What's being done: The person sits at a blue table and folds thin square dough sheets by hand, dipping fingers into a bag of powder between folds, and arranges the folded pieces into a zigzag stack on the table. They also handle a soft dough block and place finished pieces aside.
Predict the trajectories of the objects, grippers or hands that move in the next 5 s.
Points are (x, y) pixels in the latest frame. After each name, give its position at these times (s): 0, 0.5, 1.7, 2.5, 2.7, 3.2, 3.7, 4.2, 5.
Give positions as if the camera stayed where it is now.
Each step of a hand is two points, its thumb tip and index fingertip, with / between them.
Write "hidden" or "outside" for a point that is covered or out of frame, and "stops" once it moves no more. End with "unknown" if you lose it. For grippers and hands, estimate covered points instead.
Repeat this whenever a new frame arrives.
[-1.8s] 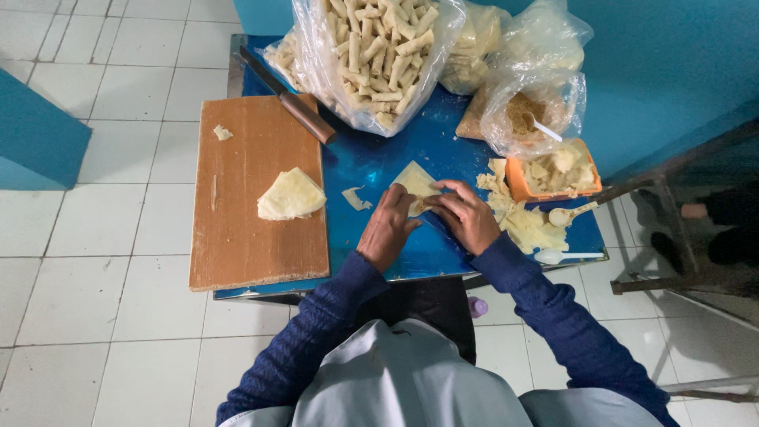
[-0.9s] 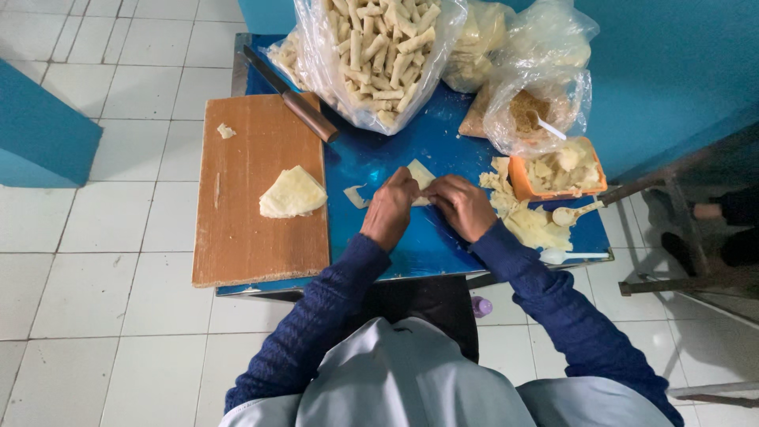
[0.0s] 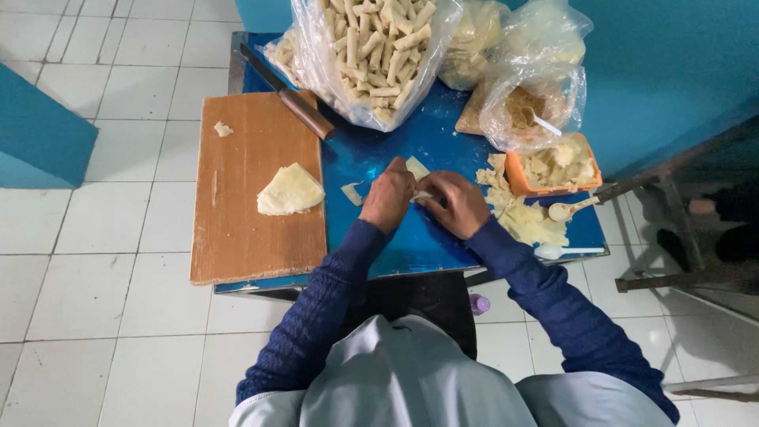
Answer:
thin dough wrapper: (419, 185) (415, 181) (417, 181) (413, 181) (412, 179) (415, 172) (444, 159) (453, 156) (435, 207)
left hand: (413, 179)/(412, 187) (401, 187)/(406, 176) (411, 189)/(410, 187) (408, 194)/(406, 177) (405, 205)/(405, 191) (411, 217)/(415, 194) (419, 219)/(423, 194) (422, 209)/(423, 185) (418, 202)/(416, 201)
right hand: (424, 201)/(426, 186) (420, 193)/(421, 187) (422, 193)/(428, 182) (428, 193)/(424, 182) (429, 195)/(419, 177) (425, 174)/(407, 157) (438, 155)/(428, 147) (462, 141)/(442, 146) (433, 214)/(432, 199)

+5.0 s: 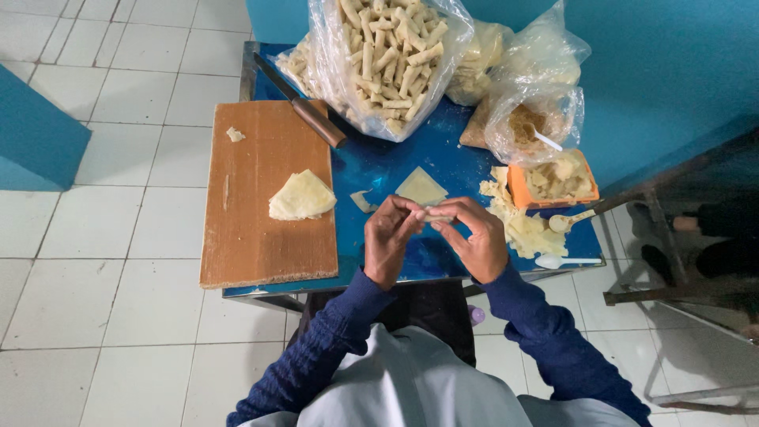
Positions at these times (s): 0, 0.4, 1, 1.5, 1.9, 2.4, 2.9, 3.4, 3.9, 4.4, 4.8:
thin dough wrapper: (438, 217) (436, 220) (424, 49) hidden hidden hidden hidden hidden hidden hidden hidden
white plastic filling spoon: (547, 140) (547, 140) (547, 140) (542, 142) (536, 126) (532, 127) (461, 185) (433, 200) (435, 194) (432, 205) (482, 175)
left hand: (420, 212)/(418, 211) (419, 213)/(420, 215) (400, 196)/(397, 193) (406, 199)/(394, 191) (402, 198)/(391, 188) (402, 201)/(393, 193) (399, 200)/(393, 195) (394, 199)/(390, 195) (397, 200)/(397, 193) (397, 197)/(396, 182) (401, 197)/(401, 181)
right hand: (435, 224)/(435, 209) (435, 228)/(441, 204) (443, 68)/(441, 42) (544, 117)/(546, 114) (545, 128)/(543, 133) (543, 126)/(541, 124) (486, 194)/(480, 188) (453, 204)/(452, 201) (457, 199)/(451, 194) (455, 215)/(451, 209) (504, 191)/(504, 187)

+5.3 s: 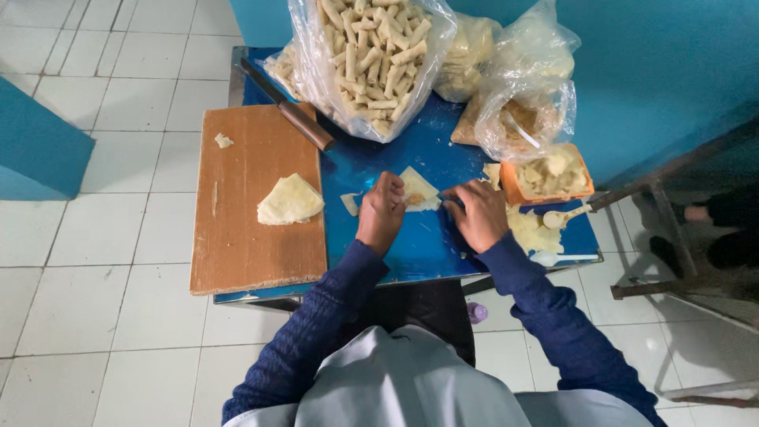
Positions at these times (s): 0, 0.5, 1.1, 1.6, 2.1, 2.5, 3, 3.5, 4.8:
left hand: (403, 201)/(401, 185) (410, 215)/(406, 190) (413, 214)/(409, 191) (403, 185)/(406, 187) (405, 180)/(409, 179) (404, 184)/(407, 179) (391, 208)/(417, 184) (395, 216)/(410, 198) (397, 220)/(409, 202)
right hand: (448, 203)/(448, 194) (434, 203)/(433, 189) (427, 191)/(430, 187) (415, 190)/(413, 187) (412, 189)/(416, 184) (412, 191)/(412, 185) (406, 184)/(407, 179) stops

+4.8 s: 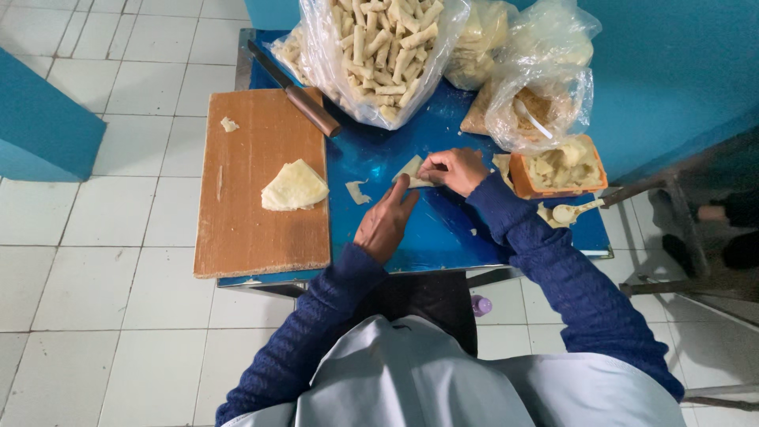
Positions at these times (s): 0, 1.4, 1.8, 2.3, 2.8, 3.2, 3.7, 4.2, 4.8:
left hand: (403, 210)/(415, 192) (392, 206)/(406, 187) (393, 215)/(405, 192) (404, 188)/(404, 184) (394, 189)/(394, 185) (401, 184)/(410, 178) (412, 171)/(413, 170) (412, 174)/(414, 174) (404, 179)/(410, 173)

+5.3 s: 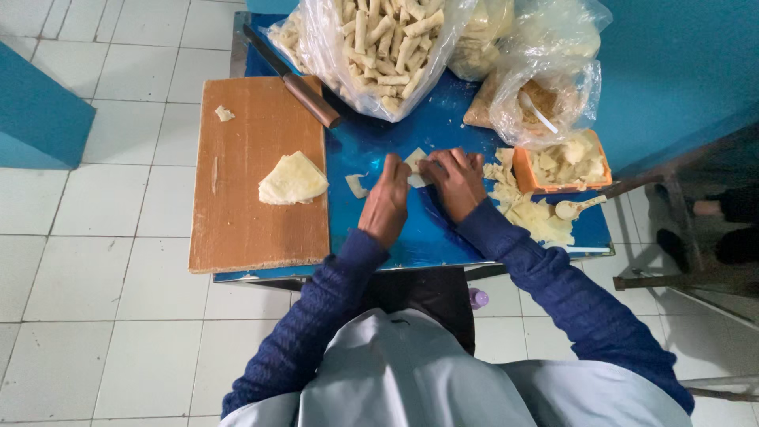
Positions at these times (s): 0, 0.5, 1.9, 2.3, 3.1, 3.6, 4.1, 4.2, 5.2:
thin dough wrapper: (415, 165) (417, 154) (432, 199) (430, 202) (443, 205) outside hidden hidden hidden
thin dough wrapper: hidden (421, 170) (421, 170) (421, 170) (421, 170) (421, 170) (421, 170) (421, 170) (420, 204)
left hand: (399, 188)/(408, 172) (409, 204)/(416, 180) (418, 195)/(418, 188) (417, 199)/(416, 199) (429, 208)/(433, 200) (407, 181)/(388, 159) (403, 180)/(393, 172) (407, 180)/(393, 170) (407, 205)/(398, 188)
right hand: (427, 176)/(420, 167) (437, 147)/(408, 123) (432, 215)/(428, 193) (439, 208)/(430, 198) (445, 206)/(450, 195) outside (548, 107)/(550, 109) (541, 112)/(545, 114) (547, 104)/(547, 108)

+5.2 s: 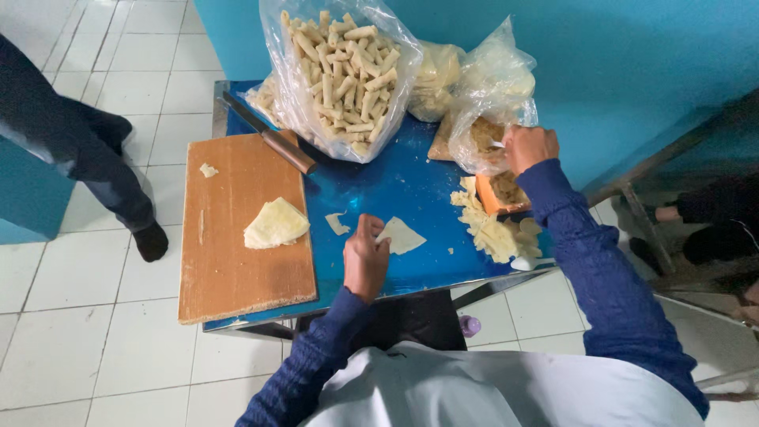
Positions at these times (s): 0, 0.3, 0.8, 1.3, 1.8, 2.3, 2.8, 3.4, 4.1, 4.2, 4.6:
white plastic filling spoon: (498, 144) (503, 140) (437, 220) (410, 245) (431, 233) (488, 150) stops
left hand: (388, 239)/(378, 224) (376, 247)/(369, 225) (375, 253)/(366, 230) (380, 252)/(365, 228) (382, 251)/(370, 229) (385, 250)/(375, 235) (394, 268)/(386, 244) (397, 268)/(389, 248) (390, 253)/(386, 246) (388, 255)/(386, 245) (387, 242)/(384, 242)
right hand: (502, 136)/(504, 139) (517, 135)/(516, 141) (464, 220)/(457, 219) (435, 245)/(429, 241) (463, 237)/(457, 236) (475, 184)/(466, 177) (415, 249)/(420, 244) (409, 249)/(411, 246) (398, 251)/(395, 241) (397, 251)/(394, 242) (394, 244)/(396, 239)

